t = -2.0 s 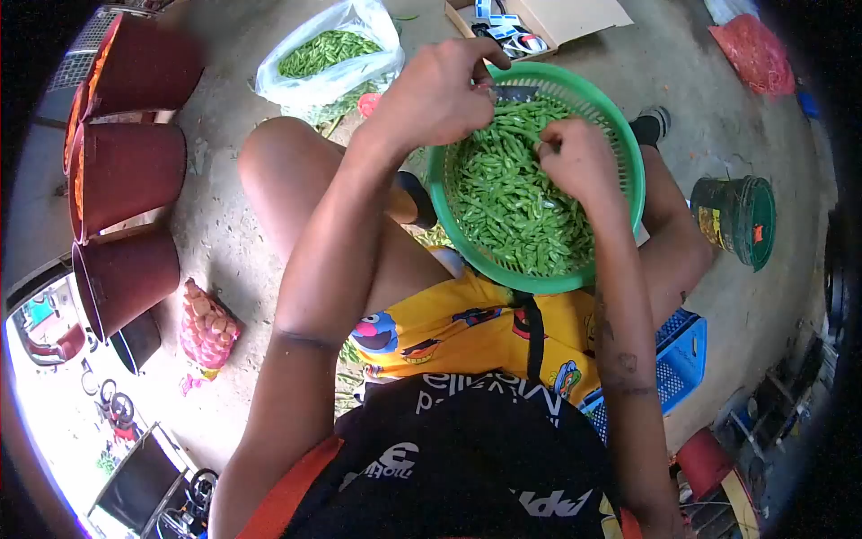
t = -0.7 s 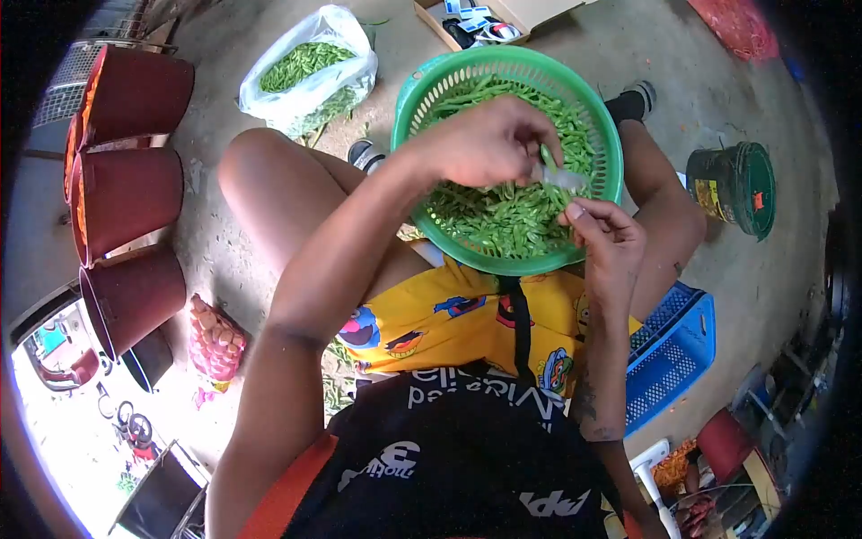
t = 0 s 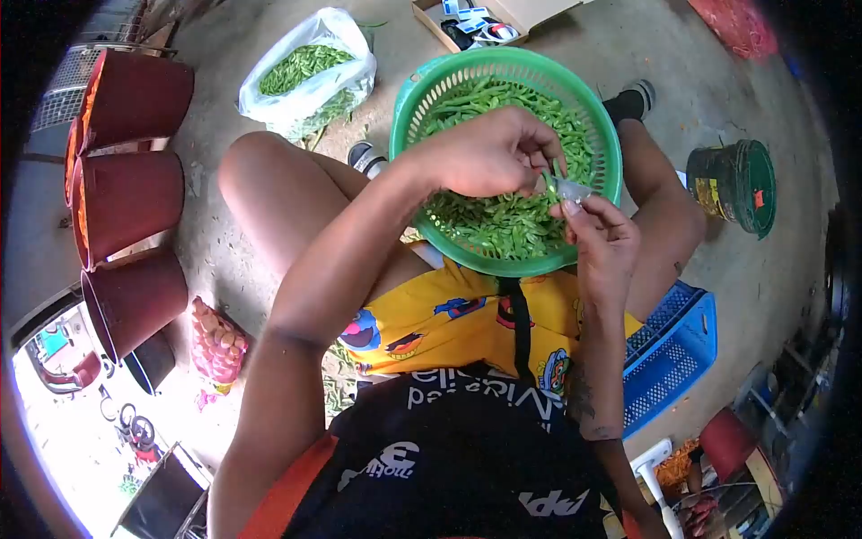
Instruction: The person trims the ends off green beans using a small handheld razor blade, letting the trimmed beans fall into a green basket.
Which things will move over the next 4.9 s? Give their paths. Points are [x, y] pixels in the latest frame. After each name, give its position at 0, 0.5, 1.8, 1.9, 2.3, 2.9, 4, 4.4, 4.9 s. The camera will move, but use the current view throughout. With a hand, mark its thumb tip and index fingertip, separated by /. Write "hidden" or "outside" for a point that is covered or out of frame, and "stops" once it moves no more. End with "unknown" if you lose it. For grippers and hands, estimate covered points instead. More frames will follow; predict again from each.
small knife with red handle: [555, 186] [542, 170] [550, 205] [551, 203] [493, 141] [483, 113] [545, 170] [552, 189] [550, 186]
green bean: hidden hidden hidden hidden hidden hidden [558, 182] [564, 195] [568, 205]
left hand: [533, 188]/[557, 176] [523, 178]/[544, 166] [528, 202]/[558, 189] [529, 200]/[556, 191] [480, 146]/[501, 117] [495, 100]/[514, 61] [534, 173]/[553, 162] [541, 195]/[564, 177] [539, 191]/[563, 174]
right hand: [569, 207]/[568, 193] [568, 211]/[561, 209] [561, 208]/[554, 201] [564, 205]/[556, 198] [572, 181]/[576, 172] [477, 126]/[481, 108] [563, 227]/[561, 212] [573, 238]/[570, 224] [576, 240]/[573, 226]

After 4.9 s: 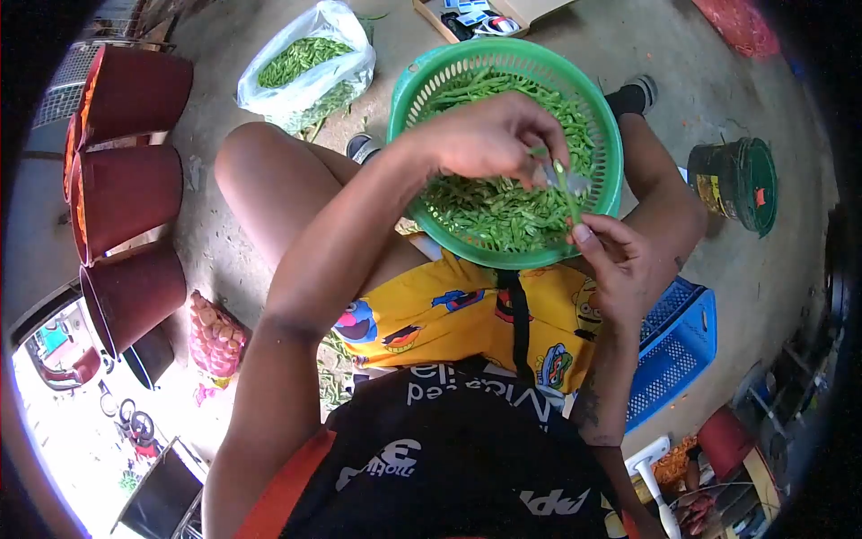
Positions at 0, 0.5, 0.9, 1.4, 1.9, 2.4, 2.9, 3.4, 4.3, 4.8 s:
small knife with red handle: [550, 177] [536, 153] [549, 185] [549, 183] [530, 149] [525, 150] [540, 167] [549, 185] [495, 139] [502, 96]
left hand: [538, 181]/[563, 164] [532, 169]/[549, 152] [536, 188]/[560, 170] [530, 181]/[558, 165] [521, 161]/[541, 139] [519, 159]/[539, 142] [527, 173]/[548, 159] [535, 191]/[567, 160] [485, 137]/[501, 100] [501, 101]/[508, 80]
right hand: [576, 233]/[574, 218] [572, 222]/[569, 209] [565, 217]/[562, 207] [570, 215]/[566, 203] [571, 218]/[571, 205] [570, 214]/[567, 200] [565, 201]/[564, 188] [570, 200]/[569, 183] [580, 166]/[584, 153] [531, 106]/[537, 98]

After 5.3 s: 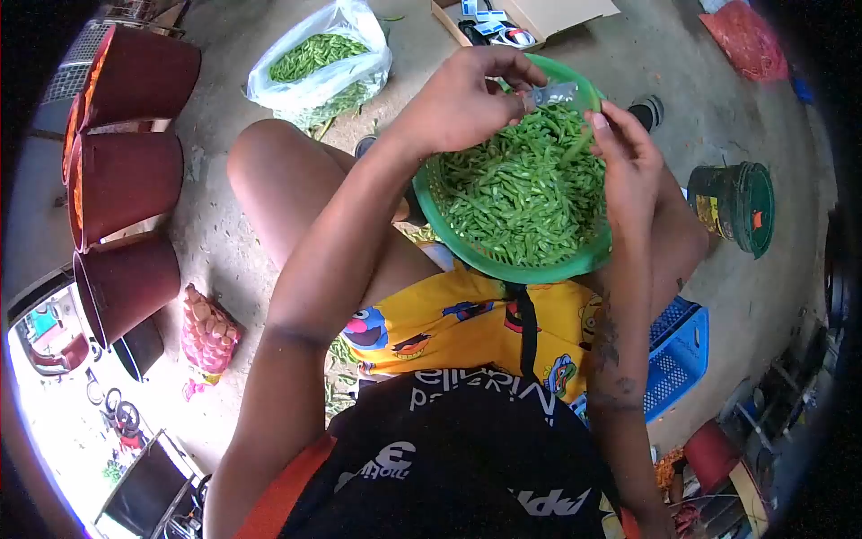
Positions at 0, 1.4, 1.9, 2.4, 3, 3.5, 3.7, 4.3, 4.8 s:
small knife with red handle: [533, 97] [565, 164] [564, 175] [572, 206] [491, 144] [322, 79] [351, 83] [524, 109] [588, 170]
green bean: [587, 132] [580, 239] [578, 238] [573, 230] [507, 154] [449, 131] [479, 135] [582, 181] [603, 212]
left hand: [524, 102]/[538, 82] [552, 177]/[574, 161] [555, 184]/[575, 170] [560, 209]/[585, 197] [480, 158]/[502, 129] [335, 86]/[331, 59] [358, 98]/[340, 88] [518, 112]/[530, 95] [581, 174]/[600, 154]
right hand: [597, 117]/[596, 102] [579, 246]/[578, 229] [579, 241]/[578, 224] [577, 234]/[578, 217] [511, 184]/[511, 167] [456, 159]/[452, 142] [484, 159]/[478, 143] [582, 203]/[577, 186] [613, 218]/[593, 206]

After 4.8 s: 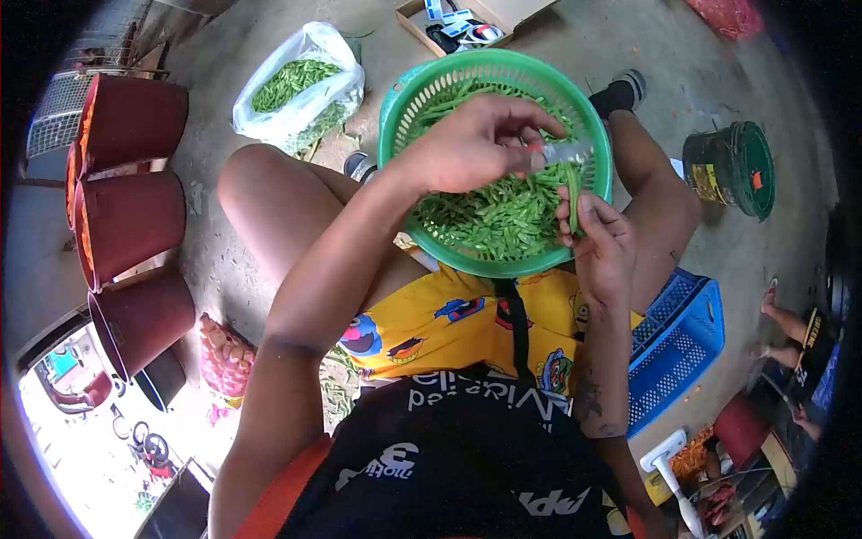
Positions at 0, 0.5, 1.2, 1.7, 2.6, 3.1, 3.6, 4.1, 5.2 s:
small knife with red handle: [547, 155] [548, 184] [532, 165] [546, 191] [525, 156] [542, 197] [542, 203] [543, 200] [489, 111]
green bean: [574, 195] [560, 197] [566, 202] [557, 199] [565, 195] [553, 199] [552, 198] [555, 203] hidden
left hand: [539, 160]/[558, 136] [534, 189]/[556, 172] [523, 168]/[543, 157] [535, 196]/[557, 182] [514, 162]/[532, 145] [536, 202]/[555, 183] [530, 209]/[556, 187] [531, 207]/[550, 192] [488, 126]/[492, 116]
right hand: [584, 200]/[563, 191] [564, 223]/[554, 207] [571, 223]/[560, 209] [566, 216]/[551, 203] [571, 221]/[561, 208] [561, 216]/[547, 207] [557, 220]/[551, 206] [565, 221]/[556, 211] [534, 125]/[532, 115]

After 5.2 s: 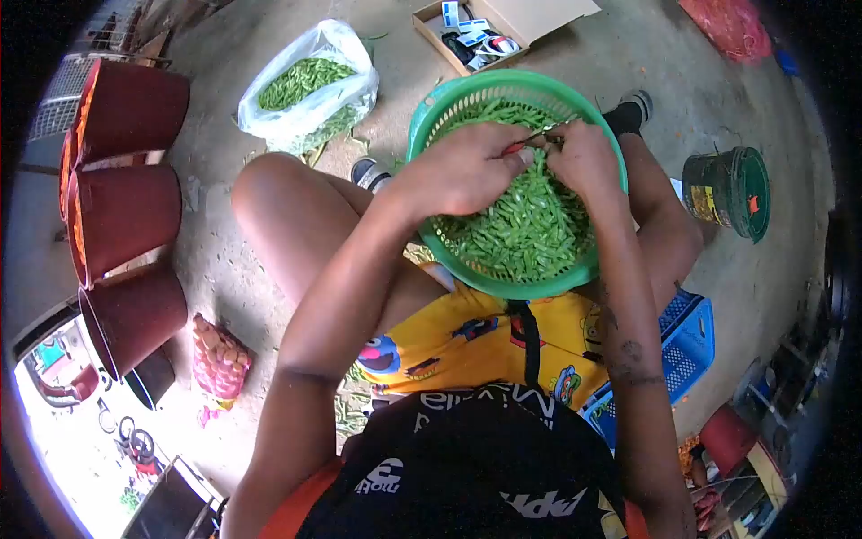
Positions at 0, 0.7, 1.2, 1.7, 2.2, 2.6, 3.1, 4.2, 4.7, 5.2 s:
small knife with red handle: [528, 140] [579, 111] [575, 133] [566, 163] [622, 158] [587, 167] [573, 204] [575, 222] [554, 184] [568, 237]
green bean: hidden hidden [583, 171] [582, 213] [605, 229] [603, 226] hidden [580, 255] [586, 265] [578, 261]
left hand: [529, 157]/[528, 144] [584, 123]/[579, 99] [569, 134]/[569, 122] [547, 183]/[558, 162] [618, 159]/[619, 153] [577, 173]/[584, 164] [577, 211]/[594, 195] [557, 214]/[573, 210] [547, 188]/[564, 178] [553, 235]/[574, 227]
right hand: [559, 151]/[556, 140] [580, 141]/[585, 120] [591, 175]/[586, 155] [593, 218]/[589, 203] [612, 236]/[606, 216] [607, 234]/[604, 213] [589, 244]/[588, 234] [593, 281]/[580, 266] [595, 275]/[585, 261] [590, 267]/[581, 250]

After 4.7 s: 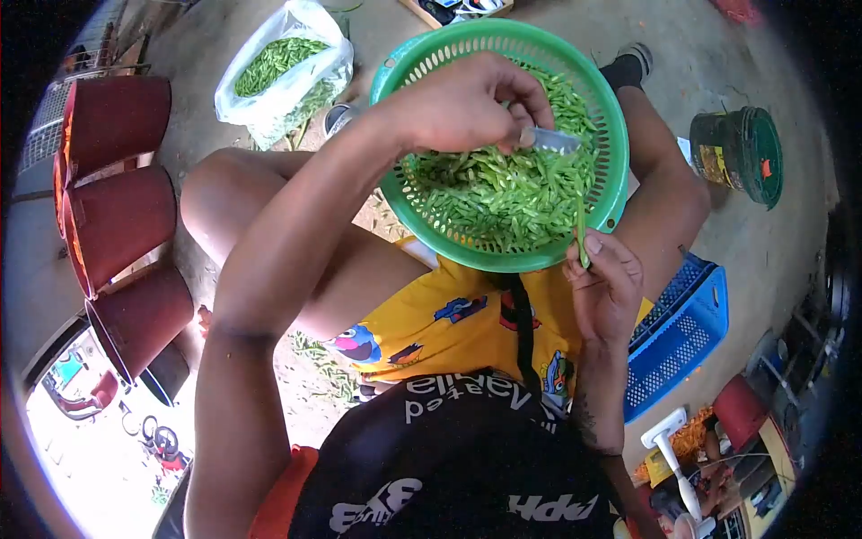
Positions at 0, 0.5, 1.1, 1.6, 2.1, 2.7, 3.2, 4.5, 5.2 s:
small knife with red handle: [536, 137] [556, 199] [555, 188] [559, 213] [556, 198] [546, 170] [549, 182] [456, 42] [503, 71]
green bean: [582, 232] [570, 228] [565, 211] [566, 214] [572, 199] [555, 144] [559, 165] hidden hidden
left hand: [528, 143]/[549, 131] [538, 197]/[563, 187] [538, 193]/[558, 183] [538, 209]/[560, 206] [542, 202]/[549, 199] [532, 178]/[552, 174] [534, 184]/[550, 177] [444, 39]/[466, 17] [487, 74]/[507, 47]
right hand: [592, 243]/[580, 226] [586, 234]/[575, 214] [579, 229]/[560, 225] [584, 226]/[564, 220] [575, 227]/[558, 210] [574, 227]/[566, 214] [578, 211]/[559, 202] [535, 138]/[532, 116] [578, 104]/[566, 87]

